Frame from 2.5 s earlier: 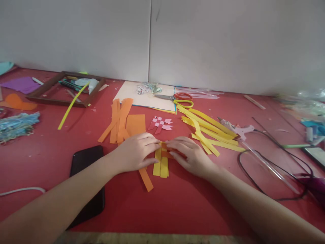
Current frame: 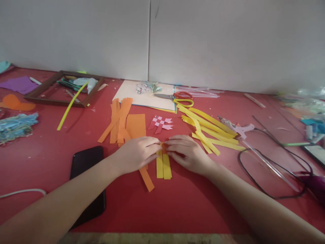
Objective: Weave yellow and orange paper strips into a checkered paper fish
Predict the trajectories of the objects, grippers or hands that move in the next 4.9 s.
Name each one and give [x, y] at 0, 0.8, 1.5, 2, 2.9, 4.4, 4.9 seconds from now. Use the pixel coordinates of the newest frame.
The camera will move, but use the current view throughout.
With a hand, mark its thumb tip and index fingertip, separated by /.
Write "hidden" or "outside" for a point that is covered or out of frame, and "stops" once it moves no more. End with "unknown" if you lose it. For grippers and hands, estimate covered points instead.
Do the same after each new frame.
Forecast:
left hand: [160, 153]/[162, 150] [159, 152]/[161, 151] [155, 143]/[159, 141] [158, 147]/[159, 146] [152, 165]/[164, 148] [162, 156]/[169, 143] [161, 168]/[169, 144]
right hand: [171, 152]/[166, 152] [174, 152]/[168, 148] [176, 151]/[171, 150] [174, 152]/[170, 152] [173, 155]/[166, 154] [175, 153]/[175, 153] [176, 152]/[173, 155]

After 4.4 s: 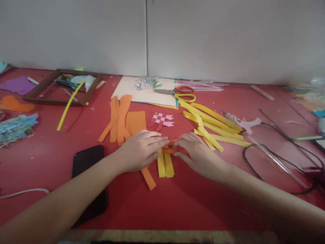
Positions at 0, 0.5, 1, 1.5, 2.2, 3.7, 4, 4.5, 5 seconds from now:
long yellow paper strip: [211, 140] [211, 140] [211, 140] [211, 140] [212, 127] [198, 157] [213, 133] [209, 151] [212, 171]
folded yellow paper strip: [161, 163] [162, 162] [163, 170] stops
left hand: [163, 155]/[170, 141] [163, 167]/[170, 142] [161, 162]/[170, 146] [163, 164]/[170, 147] [154, 147]/[161, 145] [187, 168]/[176, 168] [168, 151]/[163, 152] [167, 151]/[169, 146] [165, 153]/[166, 148]
right hand: [176, 151]/[176, 151] [178, 150]/[174, 152] [177, 154]/[175, 155] [204, 131]/[211, 135] [209, 125]/[215, 127] [185, 162]/[182, 160] [202, 136]/[201, 134] [201, 152]/[204, 154] [206, 144]/[200, 142]

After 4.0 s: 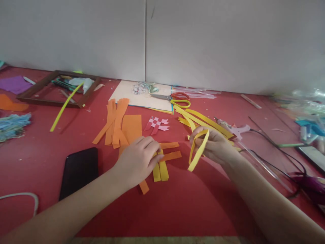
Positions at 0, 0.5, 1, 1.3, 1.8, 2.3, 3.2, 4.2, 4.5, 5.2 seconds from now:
long yellow paper strip: [203, 137] [200, 154] [202, 174] [202, 174] [202, 174] [202, 174] [202, 174] [192, 155] [196, 158] [192, 144]
left hand: [162, 154]/[158, 156] [162, 154]/[163, 149] [159, 156]/[161, 151] [162, 157]/[161, 150] [160, 158]/[159, 145] [160, 157]/[159, 145] [161, 157]/[160, 141] [162, 155]/[166, 147] [159, 146]/[162, 148] [178, 145]/[175, 143]
right hand: [194, 141]/[194, 138] [194, 156]/[197, 158] [200, 149]/[194, 147] [183, 147]/[177, 144] [181, 146]/[170, 145] [181, 142]/[172, 143] [177, 142]/[175, 140] [189, 147]/[191, 144] [187, 144]/[188, 145] [190, 138]/[191, 138]

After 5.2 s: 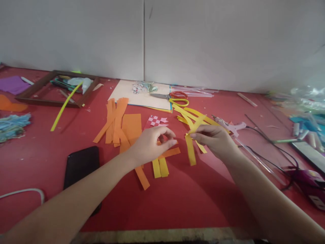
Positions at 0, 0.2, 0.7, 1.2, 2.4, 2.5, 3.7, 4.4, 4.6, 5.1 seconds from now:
long yellow paper strip: [190, 140] [184, 148] [179, 142] [182, 143] [180, 148] stops
left hand: [177, 142]/[174, 141] [186, 156]/[179, 153] [179, 148]/[171, 152] [176, 142]/[176, 141] [164, 142]/[164, 141] [165, 142]/[165, 141] [165, 156]/[164, 153] [162, 155]/[166, 156] [163, 155]/[165, 156] [165, 154]/[164, 155]
right hand: [188, 135]/[190, 136] [183, 140]/[186, 143] [176, 147]/[180, 145] [183, 136]/[185, 139] [182, 149]/[176, 140] [182, 148]/[176, 139] [174, 152]/[173, 150] [169, 141]/[173, 140] [169, 138]/[171, 138] [180, 139]/[179, 135]

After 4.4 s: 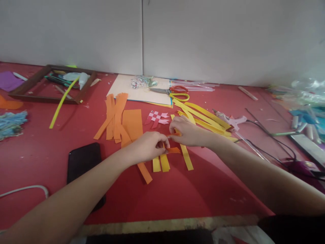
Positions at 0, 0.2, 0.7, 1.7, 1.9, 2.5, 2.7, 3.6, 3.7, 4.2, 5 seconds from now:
long yellow paper strip: [183, 147] [183, 147] [183, 147] [171, 146] [171, 145] [170, 144] [170, 144] [172, 146] [172, 145] [170, 145] [169, 147]
left hand: [163, 150]/[167, 151] [164, 150]/[167, 151] [166, 149]/[166, 149] [168, 142]/[170, 142] [165, 142]/[164, 137] [166, 153]/[164, 137] [170, 158]/[161, 136] [165, 153]/[164, 139] [164, 154]/[163, 141] [164, 154]/[163, 143] [165, 154]/[167, 148]
right hand: [170, 136]/[174, 135] [170, 133]/[172, 133] [181, 134]/[180, 130] [191, 143]/[183, 141] [182, 138]/[175, 134] [176, 145]/[172, 139] [175, 149]/[172, 145] [176, 143]/[169, 138] [174, 148]/[169, 136] [172, 158]/[166, 134] [172, 159]/[164, 136]

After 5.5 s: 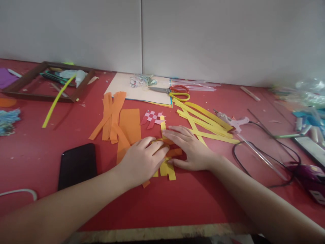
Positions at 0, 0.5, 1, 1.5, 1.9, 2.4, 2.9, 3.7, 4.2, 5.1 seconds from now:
folded orange paper strip: [173, 148] [173, 148] [173, 148] [173, 148] [173, 148] [173, 148] [173, 148] [162, 150] [162, 148] [174, 143]
long yellow paper strip: [168, 148] [167, 143] [167, 144] [167, 143] [168, 144] [169, 144] [169, 152] [170, 158] [170, 156] [171, 160]
folded yellow paper strip: [164, 167] [164, 167] [164, 167] [164, 167] [164, 167] [164, 167] [164, 167] [163, 161] [163, 160] [164, 163]
folded yellow paper strip: [156, 174] [156, 174] [156, 174] [156, 174] [156, 174] [156, 174] [156, 174] [154, 159] [155, 159] [156, 166]
left hand: [163, 157]/[168, 147] [164, 157]/[166, 149] [164, 156]/[165, 150] [164, 156]/[166, 150] [161, 157]/[166, 151] [162, 156]/[165, 150] [160, 156]/[162, 149] [159, 159]/[160, 142] [160, 157]/[157, 143] [171, 175]/[170, 147]
right hand: [171, 160]/[162, 135] [170, 154]/[163, 132] [169, 148]/[163, 131] [164, 132]/[164, 116] [165, 131]/[166, 116] [173, 137]/[180, 112] [175, 148]/[169, 149] [172, 156]/[166, 143] [171, 151]/[163, 142] [178, 152]/[173, 154]

